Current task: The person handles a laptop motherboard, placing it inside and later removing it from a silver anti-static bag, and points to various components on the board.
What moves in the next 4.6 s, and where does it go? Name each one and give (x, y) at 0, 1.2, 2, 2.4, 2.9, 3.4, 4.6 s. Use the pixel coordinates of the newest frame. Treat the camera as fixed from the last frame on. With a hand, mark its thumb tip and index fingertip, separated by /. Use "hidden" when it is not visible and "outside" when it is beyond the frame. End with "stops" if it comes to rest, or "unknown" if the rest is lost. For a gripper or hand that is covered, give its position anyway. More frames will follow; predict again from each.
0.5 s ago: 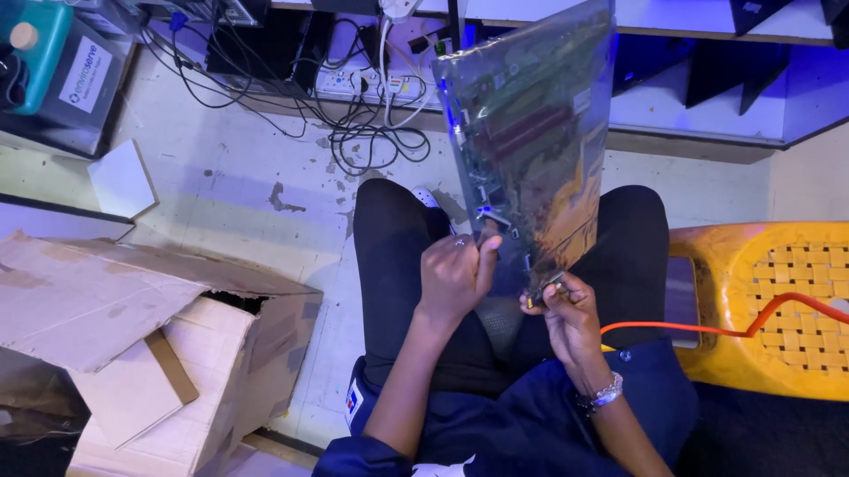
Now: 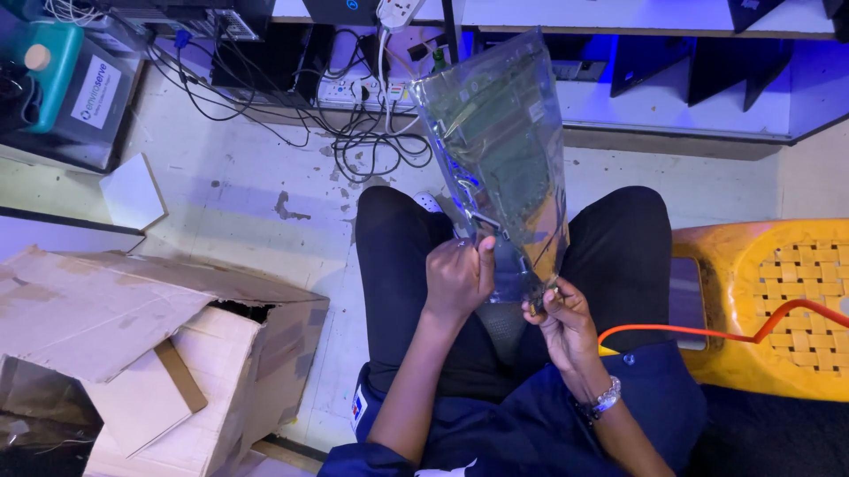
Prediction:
silver anti-static bag: (497, 162) (484, 156) (482, 168) (472, 160) (469, 150) (470, 153) (462, 156)
green laptop motherboard: (501, 170) (484, 167) (483, 178) (475, 173) (465, 163) (470, 169) (468, 173)
left hand: (496, 236)/(478, 266) (500, 243)/(484, 219) (486, 228)/(472, 215) (497, 234)/(480, 218) (503, 243)/(492, 231) stops
right hand: (549, 292)/(543, 281) (543, 287)/(542, 269) (555, 282)/(551, 266) (552, 278)/(551, 266) (545, 280)/(555, 263) (544, 283)/(555, 264) (536, 289)/(551, 256)

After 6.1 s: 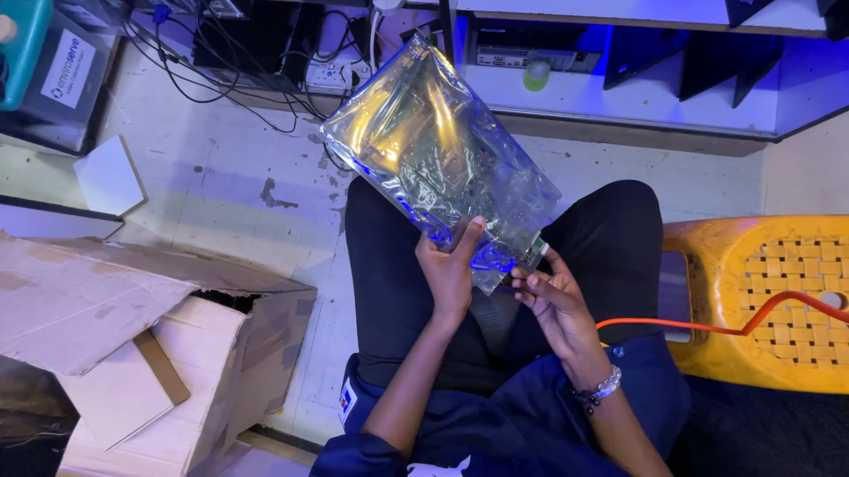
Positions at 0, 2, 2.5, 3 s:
silver anti-static bag: (442, 166) (475, 178) (474, 186) (473, 176)
green laptop motherboard: (454, 179) (478, 185) (477, 190) (475, 181)
left hand: (485, 225)/(470, 221) (478, 202)/(475, 192) stops

